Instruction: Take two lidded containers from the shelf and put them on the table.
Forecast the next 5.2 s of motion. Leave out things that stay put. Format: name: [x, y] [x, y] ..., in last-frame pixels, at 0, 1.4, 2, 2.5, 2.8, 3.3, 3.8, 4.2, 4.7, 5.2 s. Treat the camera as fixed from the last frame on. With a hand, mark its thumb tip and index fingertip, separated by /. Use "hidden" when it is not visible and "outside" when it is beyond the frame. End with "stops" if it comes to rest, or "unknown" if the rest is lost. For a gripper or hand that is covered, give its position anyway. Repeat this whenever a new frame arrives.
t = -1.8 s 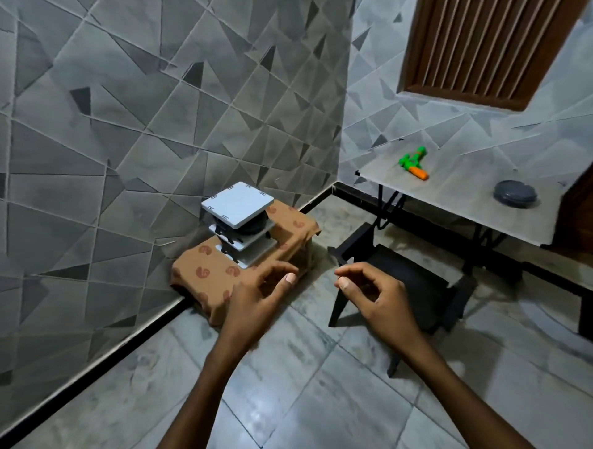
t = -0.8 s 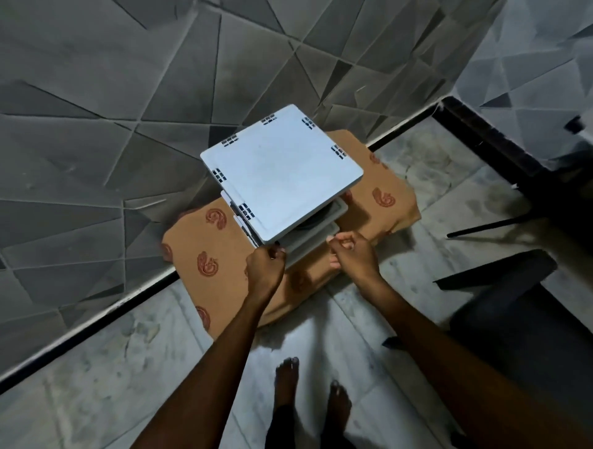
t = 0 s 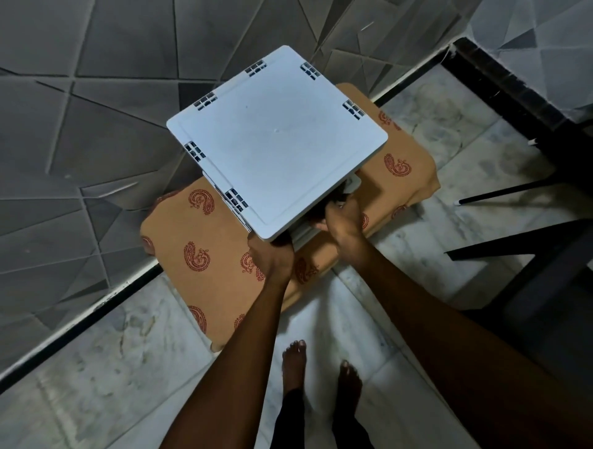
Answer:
round grey lidded container: [324, 203] hidden hidden hidden hidden hidden outside outside outside outside

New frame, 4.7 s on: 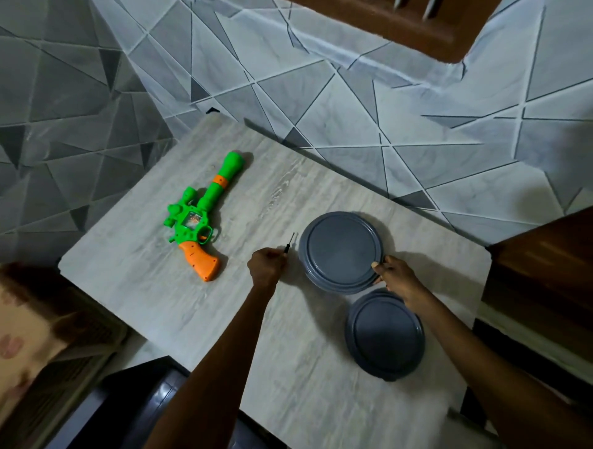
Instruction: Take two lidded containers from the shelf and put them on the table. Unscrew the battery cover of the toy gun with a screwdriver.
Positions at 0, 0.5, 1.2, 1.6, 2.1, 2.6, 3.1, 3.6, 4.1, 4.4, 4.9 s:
round grey lidded container: [340, 251] [340, 252] [339, 251] [355, 233] [357, 230] stops
small black screwdriver: [288, 245] [290, 244] [291, 241] [307, 221] [313, 215] stops
left hand: [285, 255]/[283, 252] [285, 252]/[283, 252] [287, 248]/[284, 249] [303, 229]/[301, 231] [310, 222]/[306, 223] [309, 251]/[311, 253] [374, 386]/[385, 385] [356, 391]/[372, 389] [262, 229]/[271, 228] [246, 201]/[254, 198] [240, 209]/[247, 205]
right hand: [371, 263]/[372, 267] [371, 264]/[373, 267] [372, 264]/[372, 267] [386, 252]/[384, 256] [387, 247]/[386, 252] [396, 266]/[392, 261] [454, 391]/[443, 384] [428, 396]/[419, 387] [311, 231]/[305, 223] [285, 211]/[280, 206] [274, 206]/[270, 201]

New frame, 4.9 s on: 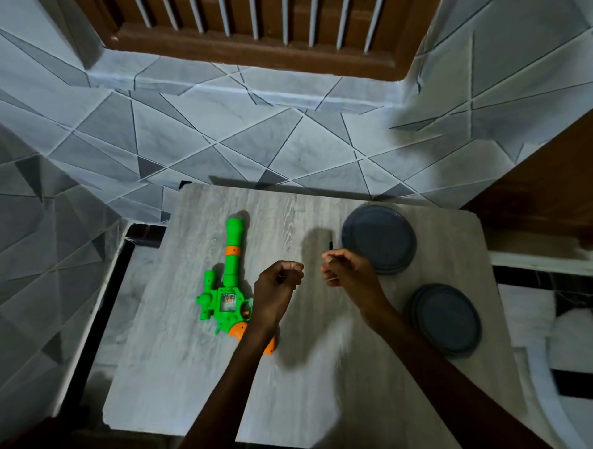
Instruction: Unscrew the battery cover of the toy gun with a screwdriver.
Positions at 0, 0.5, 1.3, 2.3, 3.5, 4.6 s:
small black screwdriver: [331, 243] [331, 243] [331, 243] hidden [267, 332] [254, 363]
green and orange toy gun: [229, 299] [229, 299] [229, 299] [229, 299] [230, 311] [227, 305]
left hand: [293, 275]/[303, 270] [319, 265]/[327, 262] [326, 289]/[332, 288] [293, 296]/[294, 299] [230, 358]/[232, 363] [244, 358]/[246, 340]
right hand: [329, 260]/[323, 257] [351, 260]/[347, 257] [347, 283]/[342, 283] [327, 265]/[326, 257] [252, 380]/[262, 355] [257, 389]/[248, 390]

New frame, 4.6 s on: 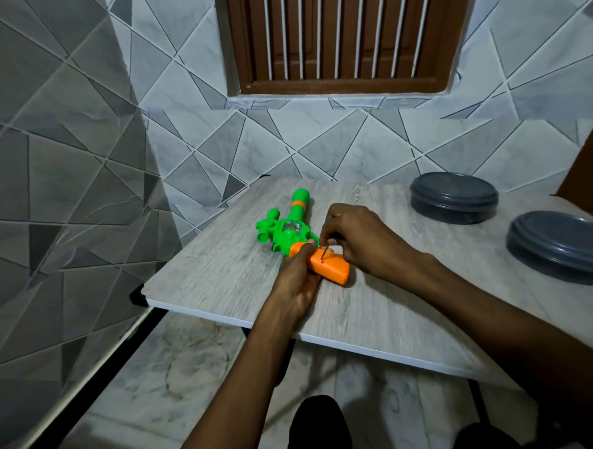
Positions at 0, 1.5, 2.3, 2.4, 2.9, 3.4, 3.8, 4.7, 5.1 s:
small black screwdriver: [326, 249] [335, 257] [331, 253] [330, 254] [344, 237] [339, 245] [338, 246] [332, 248] [331, 253]
left hand: [314, 245]/[315, 244] [320, 241]/[322, 236] [321, 246]/[329, 236] [322, 247]/[332, 238] [320, 242]/[326, 239] [319, 242]/[321, 236] [320, 241]/[323, 237] [322, 242]/[325, 233] [324, 243]/[330, 234]
right hand: [334, 242]/[324, 242] [347, 250]/[337, 250] [328, 247]/[322, 239] [320, 245]/[324, 238] [332, 237]/[337, 208] [336, 223]/[337, 232] [337, 223]/[338, 232] [340, 238]/[329, 232] [328, 233]/[331, 225]

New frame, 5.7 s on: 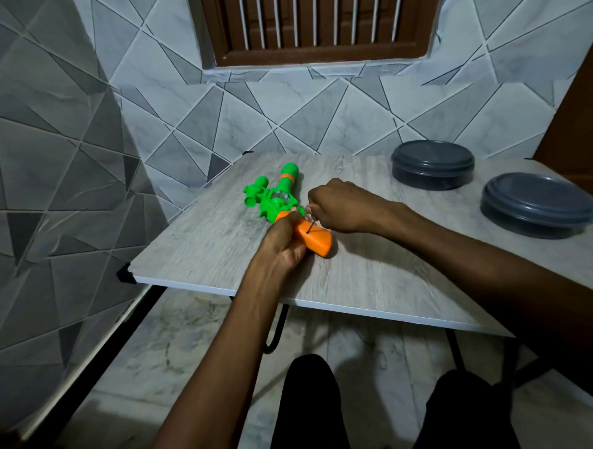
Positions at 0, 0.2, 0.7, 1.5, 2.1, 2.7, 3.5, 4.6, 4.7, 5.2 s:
small black screwdriver: [311, 224] [310, 225] [312, 223] [311, 224] [309, 220] [308, 224] [308, 221] [312, 216] [313, 214] [373, 210]
right hand: [309, 207]/[315, 205] [307, 207]/[309, 205] [312, 207]/[306, 194] [306, 206]/[303, 195] [311, 210]/[298, 200] [304, 207]/[301, 192] [300, 200]/[307, 194] [322, 211]/[303, 204] [323, 207]/[305, 204] [372, 207]/[375, 204]

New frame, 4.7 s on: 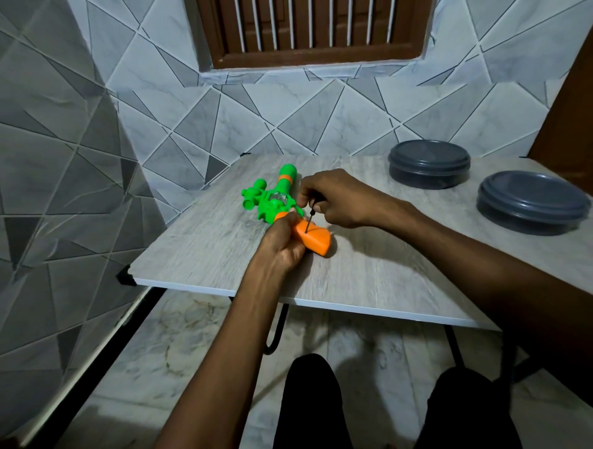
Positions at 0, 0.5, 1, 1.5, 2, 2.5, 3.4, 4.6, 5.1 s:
small black screwdriver: [311, 214] [371, 209] [417, 236] [422, 239] stops
green and orange toy gun: [278, 201] [284, 201] [299, 203] [300, 199] [336, 181] [345, 183] [342, 179] stops
left hand: [299, 216]/[302, 208] [308, 215]/[309, 211] [323, 213]/[326, 212] [319, 213]/[328, 213] [350, 203]/[328, 186] [355, 201]/[349, 202] [354, 197]/[330, 184] [347, 195]/[327, 181] [348, 196]/[328, 182]
right hand: [322, 207]/[303, 204] [370, 206]/[373, 203] [424, 240]/[424, 239] [345, 230]/[337, 223] [349, 229]/[338, 225] [363, 226]/[351, 221] [343, 234]/[338, 222] [343, 230]/[339, 222] [342, 226]/[343, 221]

